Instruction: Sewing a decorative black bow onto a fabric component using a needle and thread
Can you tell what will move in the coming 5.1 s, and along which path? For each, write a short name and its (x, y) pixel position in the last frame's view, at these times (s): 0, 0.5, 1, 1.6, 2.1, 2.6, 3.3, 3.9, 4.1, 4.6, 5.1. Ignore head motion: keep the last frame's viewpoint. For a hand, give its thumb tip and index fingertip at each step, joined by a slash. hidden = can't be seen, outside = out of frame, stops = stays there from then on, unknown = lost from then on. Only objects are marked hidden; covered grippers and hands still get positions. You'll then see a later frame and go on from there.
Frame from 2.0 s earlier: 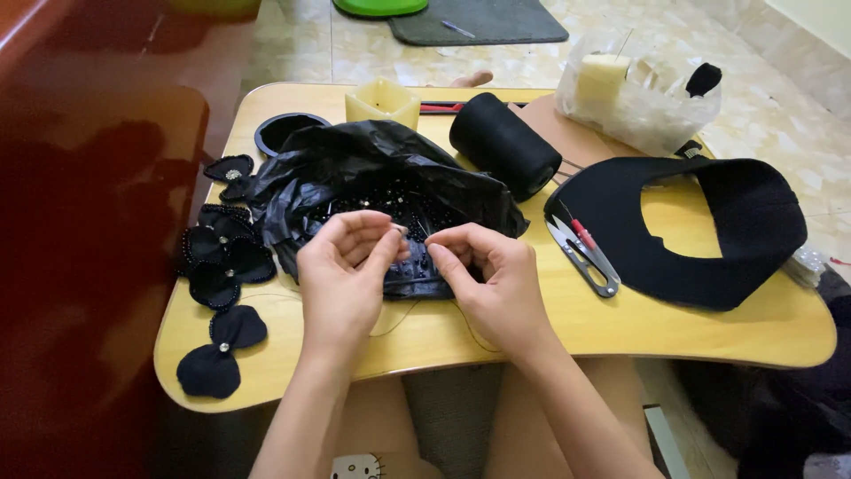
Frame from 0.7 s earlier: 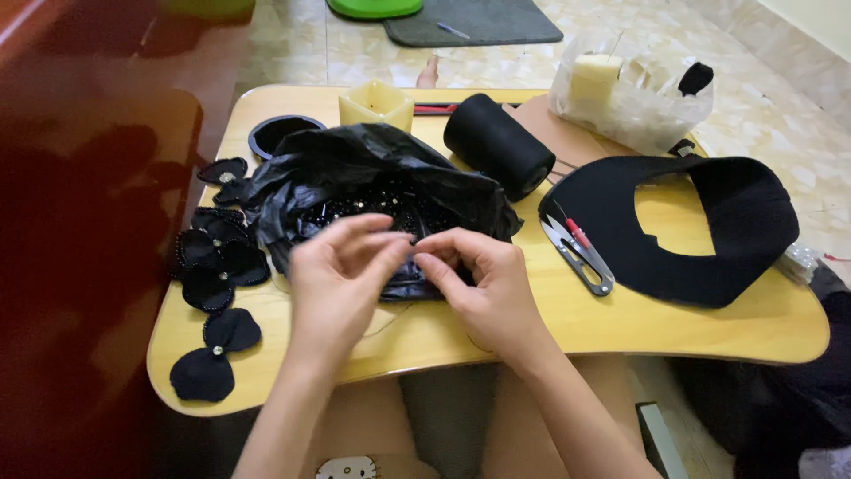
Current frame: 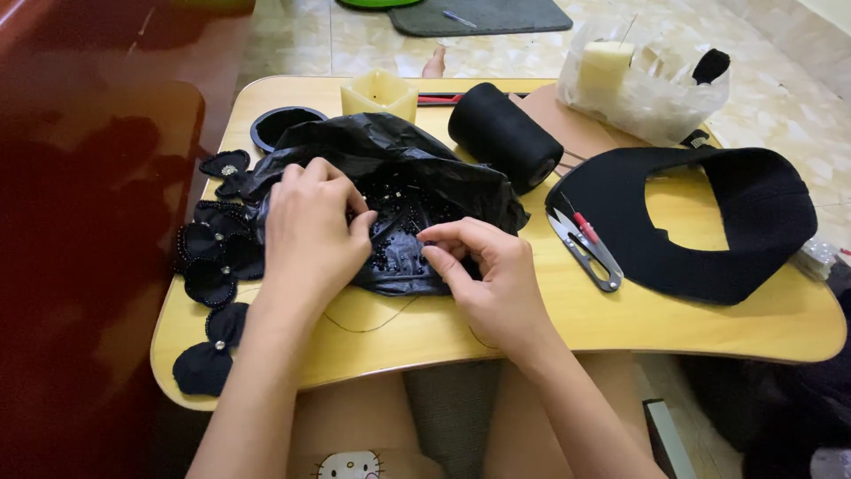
sewing needle with black thread: (416, 239) (417, 237) (416, 234) (398, 242) (403, 238) (412, 241) (408, 238) (382, 256) (386, 280) (391, 326) (386, 419)
left hand: (367, 220)/(357, 221) (370, 220)/(358, 225) (382, 208)/(382, 200) (384, 216)/(385, 204) (397, 220)/(402, 207) (378, 235)/(376, 204) (366, 201)/(355, 202) (359, 236)/(390, 238) (365, 258)/(390, 255) (368, 292)/(401, 303) (362, 364)/(405, 390)
right hand: (428, 248)/(419, 238) (427, 249)/(417, 240) (430, 244)/(423, 230) (412, 260)/(401, 239) (412, 258)/(404, 235) (417, 246)/(414, 208) (416, 247)/(410, 226) (395, 295)/(385, 284) (395, 317)/(385, 303) (403, 367)/(392, 348) (400, 466)/(388, 440)

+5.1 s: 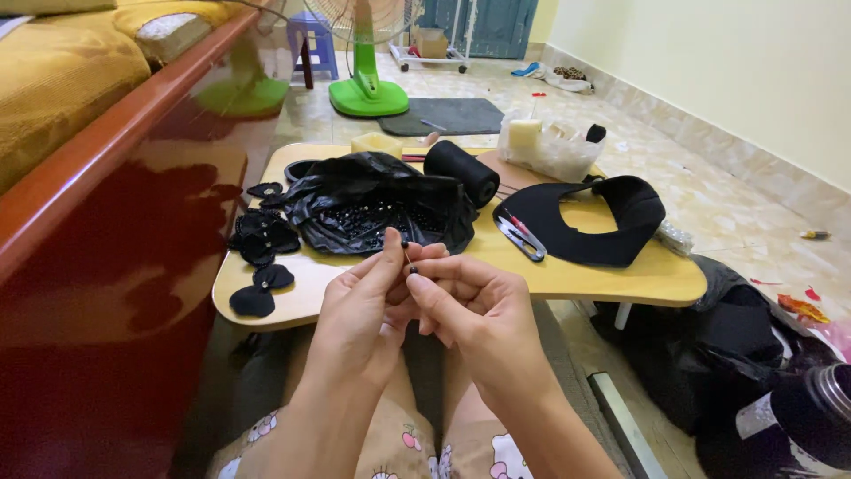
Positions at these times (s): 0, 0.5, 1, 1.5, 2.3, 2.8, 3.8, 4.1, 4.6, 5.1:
black fabric bow with rhinestone: (262, 289) (262, 289) (262, 289) (262, 289) (262, 289) (262, 289) (262, 289) (290, 250) (316, 278) (485, 357)
sewing needle with black thread: (408, 258) (416, 303) (414, 340) (418, 368) (440, 363) (472, 343) (599, 292) (656, 262) (703, 266) (525, 311)
left hand: (388, 234)/(420, 256) (393, 281)/(428, 298) (392, 318)/(427, 321) (397, 345)/(423, 337) (413, 348)/(443, 333) (449, 313)/(486, 295) (489, 356)/(484, 365) (298, 292)/(309, 298) (272, 295)/(279, 297) (519, 389)/(520, 381)
right hand: (420, 287)/(411, 275) (429, 333)/(419, 318) (428, 374)/(418, 360) (433, 405)/(425, 391) (463, 402)/(449, 383) (492, 378)/(475, 356) (621, 294)/(603, 283) (681, 251)/(634, 270) (720, 271)/(719, 284) (546, 330)/(514, 309)

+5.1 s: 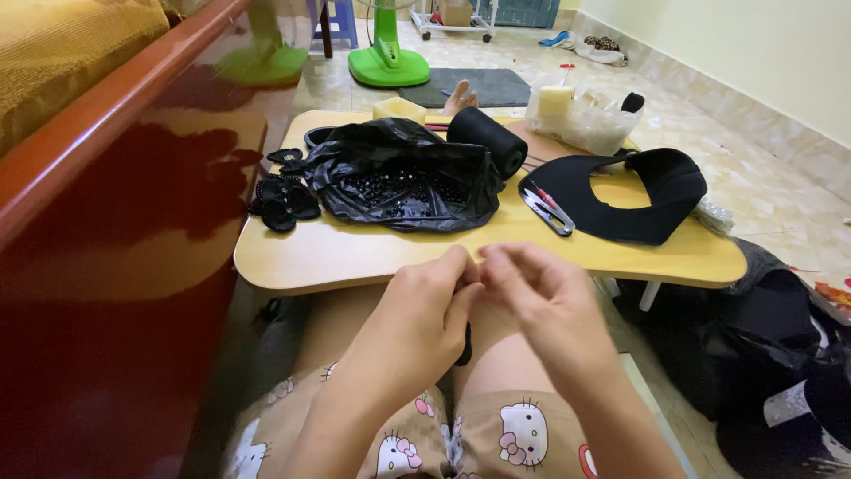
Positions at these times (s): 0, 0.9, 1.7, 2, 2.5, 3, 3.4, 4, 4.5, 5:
black fabric bow with rhinestone: (464, 346) (461, 341) (452, 347) (439, 350) (419, 331) (432, 337) (465, 321) (418, 299) (438, 330) (445, 329)
sewing needle with black thread: (481, 253) (485, 266) (492, 263) (495, 263) (475, 281) (468, 290) (467, 285) (470, 282) (457, 282) (465, 276)
left hand: (471, 293)/(472, 290) (483, 334)/(463, 324) (477, 333)/(486, 322) (466, 334)/(466, 325) (440, 312)/(440, 303) (448, 324)/(452, 318) (473, 312)/(468, 303) (434, 280)/(440, 260) (456, 289)/(466, 304) (468, 312)/(469, 321)
right hand: (494, 262)/(476, 256) (494, 271)/(494, 296) (501, 266)/(494, 296) (502, 267)/(497, 290) (485, 284)/(491, 312) (483, 295)/(475, 309) (483, 290)/(478, 306) (485, 289)/(478, 301) (475, 288)/(466, 304) (483, 280)/(476, 293)

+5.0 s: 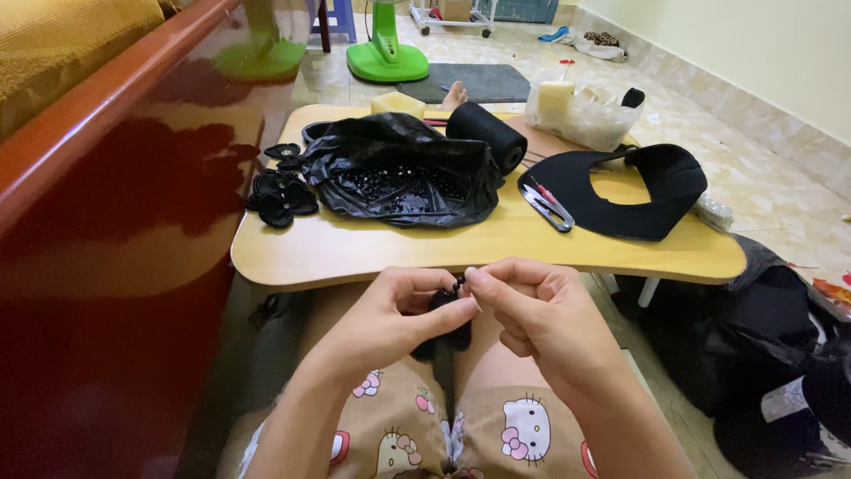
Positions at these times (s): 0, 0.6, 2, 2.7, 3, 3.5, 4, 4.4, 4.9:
black fabric bow with rhinestone: (444, 327) (437, 314) (464, 314) (467, 312) (471, 312) (474, 313) (473, 310) (429, 293) (391, 283)
sewing needle with black thread: (464, 274) (465, 282) (473, 272) (475, 272) (479, 272) (475, 271) (479, 267) (516, 259) (565, 262)
left hand: (467, 310)/(468, 320) (448, 301)/(457, 300) (453, 268)/(466, 274) (459, 278)/(465, 274) (463, 278)/(469, 276) (462, 281)/(467, 285) (459, 277)/(464, 277) (417, 257)/(422, 257) (379, 253)/(383, 251)
right hand: (481, 278)/(475, 292) (480, 290)/(477, 298) (488, 280)/(486, 284) (490, 279)/(487, 281) (492, 277)/(489, 281) (490, 278)/(488, 279) (493, 273)/(488, 276) (520, 263)/(521, 270) (567, 266)/(569, 271)

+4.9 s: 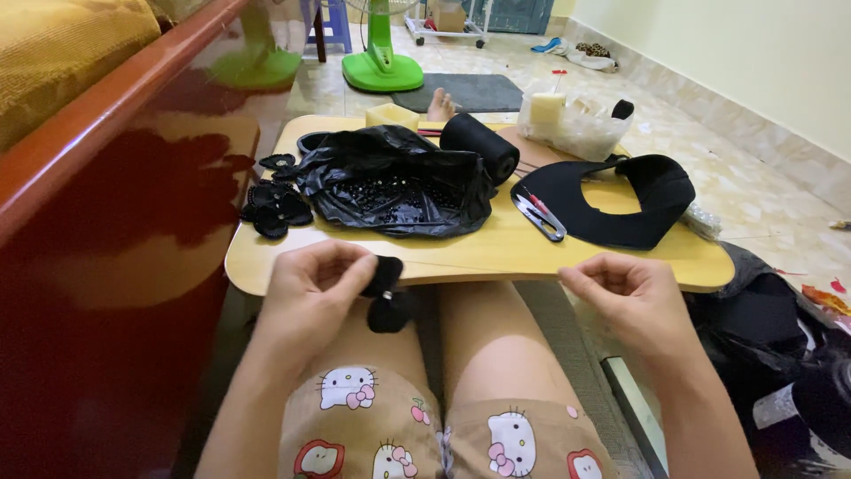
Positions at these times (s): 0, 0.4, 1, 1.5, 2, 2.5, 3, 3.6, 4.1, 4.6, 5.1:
black fabric bow with rhinestone: (387, 294) (311, 270) (298, 277) (297, 277) (340, 266) (410, 271) (417, 273) (417, 270) (417, 277) (378, 273) (360, 276)
sewing needle with black thread: (560, 271) (602, 266) (675, 258) (686, 239) (511, 226) (403, 255) (410, 251) (420, 249) (424, 268) (557, 240) (604, 233)
left hand: (376, 264)/(380, 262) (284, 246)/(289, 246) (271, 256)/(271, 259) (270, 255)/(272, 260) (313, 244)/(320, 236) (393, 254)/(397, 246) (402, 255)/(407, 250) (413, 256)/(418, 252) (417, 260)/(421, 258) (381, 258)/(385, 253) (342, 260)/(346, 248)
right hand: (562, 276)/(564, 281) (610, 269)/(607, 276) (685, 261)/(683, 270) (701, 235)/(685, 247) (525, 221)/(510, 219) (415, 265)/(404, 255) (423, 263)/(412, 254) (435, 255)/(422, 258) (463, 228)/(460, 241) (576, 207)/(569, 236) (623, 222)/(604, 235)

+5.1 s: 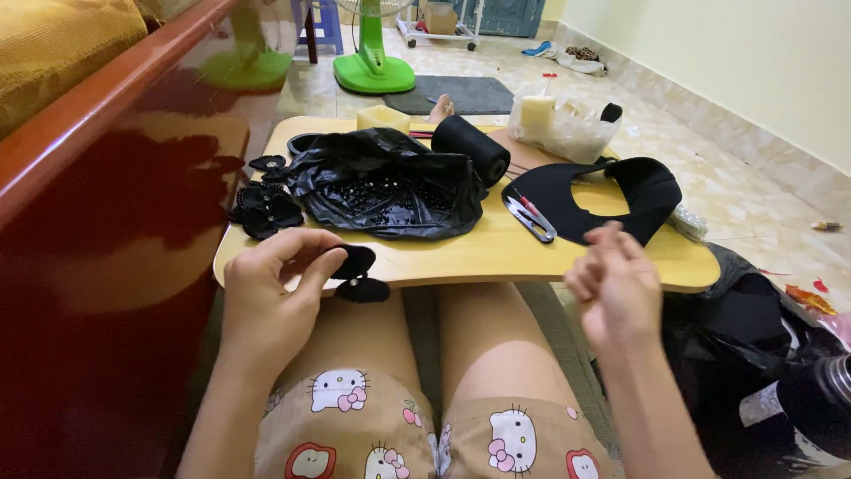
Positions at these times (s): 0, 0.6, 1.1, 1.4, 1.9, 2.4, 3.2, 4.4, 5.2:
black fabric bow with rhinestone: (355, 275) (379, 282) (369, 284) (368, 299) (366, 270) (365, 283) (313, 288) (369, 322) (407, 305)
sewing needle with black thread: (597, 233) (448, 255) (439, 258) (455, 256) (411, 280) (442, 258) (560, 268) (403, 271) (468, 249)
left hand: (337, 259)/(341, 247) (363, 256)/(367, 250) (369, 250)/(365, 248) (378, 272)/(375, 252) (342, 266)/(340, 260) (357, 267)/(357, 259) (313, 241)/(315, 245) (393, 283)/(387, 260) (418, 277)/(425, 273)
right hand: (615, 222)/(596, 235) (428, 261)/(414, 267) (431, 260)/(425, 282) (440, 262)/(434, 282) (401, 298)/(399, 314) (439, 261)/(427, 264) (557, 269)/(561, 271) (397, 278)/(390, 301) (440, 256)/(438, 268)

